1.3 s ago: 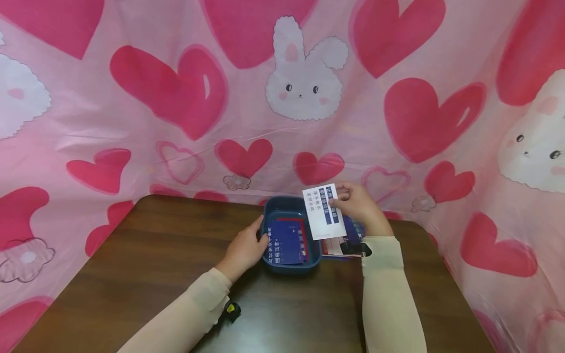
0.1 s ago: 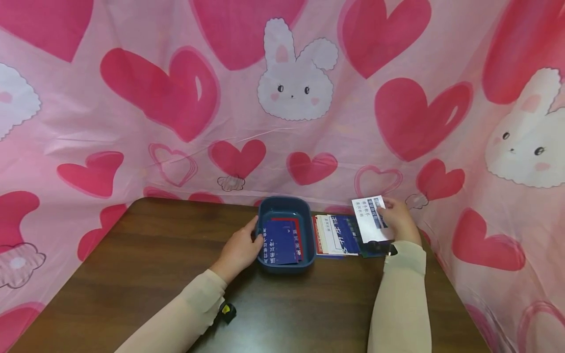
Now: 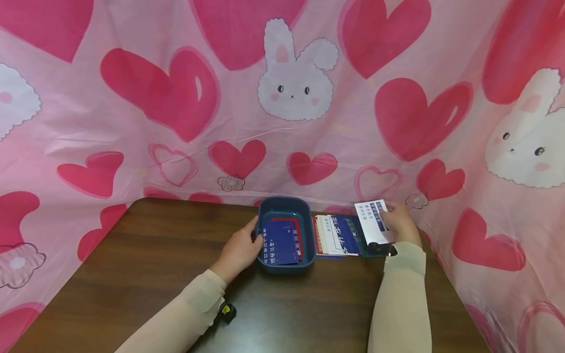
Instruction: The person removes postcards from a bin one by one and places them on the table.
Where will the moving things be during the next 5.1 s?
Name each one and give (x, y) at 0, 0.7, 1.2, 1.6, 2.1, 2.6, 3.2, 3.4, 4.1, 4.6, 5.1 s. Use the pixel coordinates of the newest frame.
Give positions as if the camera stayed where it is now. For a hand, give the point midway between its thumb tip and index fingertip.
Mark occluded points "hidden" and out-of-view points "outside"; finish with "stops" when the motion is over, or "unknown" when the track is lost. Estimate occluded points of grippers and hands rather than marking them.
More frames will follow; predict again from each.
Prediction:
white postcard with blue text bars: (374, 222) (374, 233) stops
blue postcard with two lines of white text: (280, 242) (280, 242) (280, 242) (280, 242) (280, 242) (280, 242) (280, 243) (280, 243) (287, 236) (303, 216) (329, 222)
right hand: (384, 209) (385, 229) (384, 228) (377, 221) (341, 196) (302, 196) (279, 223) (279, 228) (290, 215) (312, 197) (330, 194)

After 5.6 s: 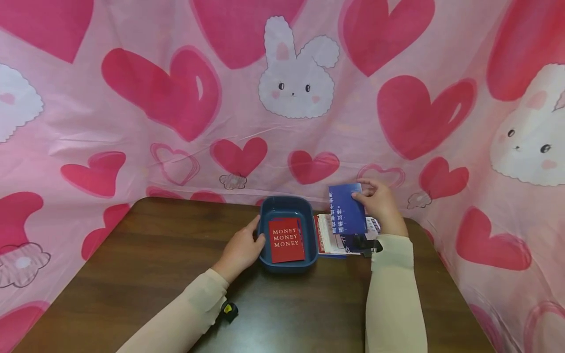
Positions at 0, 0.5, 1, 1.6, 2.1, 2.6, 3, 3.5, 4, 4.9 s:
blue postcard with two lines of white text: (348, 209) (380, 210) (379, 224) (379, 234) (384, 239) stops
red MONEY MONEY MONEY postcard: (286, 239) (286, 239) (286, 239) (286, 239) (286, 239) (286, 239) (286, 239) (286, 239) (288, 238) (301, 217)
right hand: (357, 187) (390, 191) (386, 214) (383, 221) (369, 205) (339, 191) (317, 191) (290, 213) (286, 224) (307, 196)

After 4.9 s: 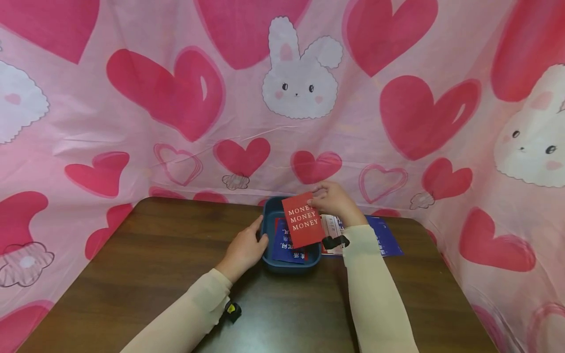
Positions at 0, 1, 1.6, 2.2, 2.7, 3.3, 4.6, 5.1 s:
red MONEY MONEY MONEY postcard: (303, 220) (344, 209) (369, 218) (378, 229) (378, 233) stops
right hand: (309, 198) (349, 189) (379, 200) (389, 219) (392, 218) (365, 195) (289, 213) (287, 229)

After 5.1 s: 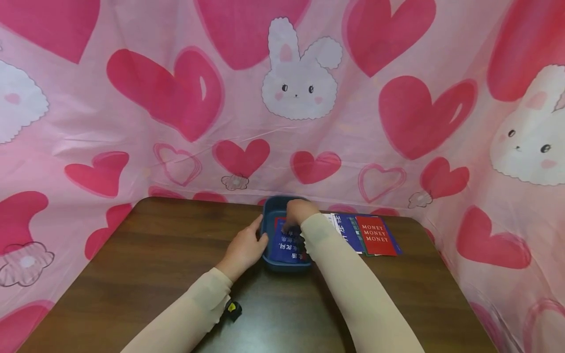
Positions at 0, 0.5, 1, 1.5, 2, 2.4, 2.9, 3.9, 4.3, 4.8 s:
blue postcard with four rows of Chinese text: (290, 241) (287, 239) (287, 234) (294, 222) (309, 211) (325, 208) (358, 210) (379, 232) (380, 234) (382, 238)
right hand: (286, 228) (285, 226) (283, 218) (295, 203) (315, 191) (329, 191) (361, 189) (388, 224) (385, 224) (359, 209)

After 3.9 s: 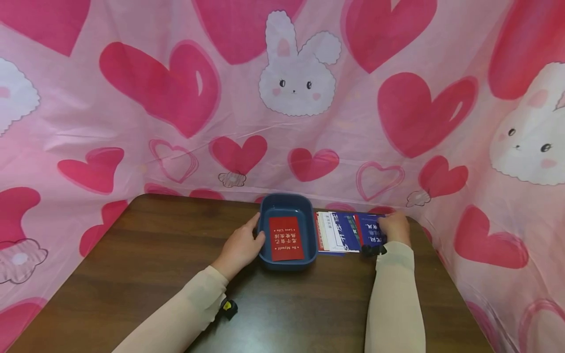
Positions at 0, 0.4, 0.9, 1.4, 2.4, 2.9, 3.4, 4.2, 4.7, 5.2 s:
blue postcard with four rows of Chinese text: (376, 230) (379, 236) (384, 245) stops
red Be Myself postcard: (285, 238) (285, 238) (285, 238) (285, 238) (285, 238) (287, 239) (286, 239) (284, 229) (290, 219) (292, 215)
right hand: (386, 223) (383, 223) (357, 208) (333, 201) (286, 203) (280, 225) (285, 231) (283, 211) (290, 199) (297, 199)

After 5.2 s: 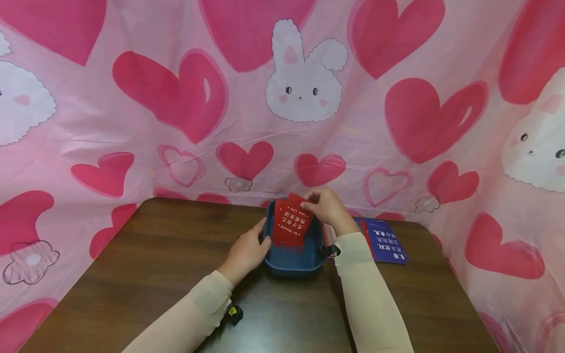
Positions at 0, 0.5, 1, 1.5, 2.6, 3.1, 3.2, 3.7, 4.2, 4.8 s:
red Be Myself postcard: (296, 219) (295, 215) (308, 211) (351, 212) (377, 238) (376, 242) stops
red GOOD LUCK postcard: (282, 226) (285, 239) (295, 233) (295, 233) (295, 233) (295, 233) (295, 233) (295, 232) (295, 234) (300, 219)
right hand: (303, 204) (310, 198) (322, 191) (362, 191) (383, 228) (347, 202) (332, 203) (308, 216) (310, 227) (310, 211)

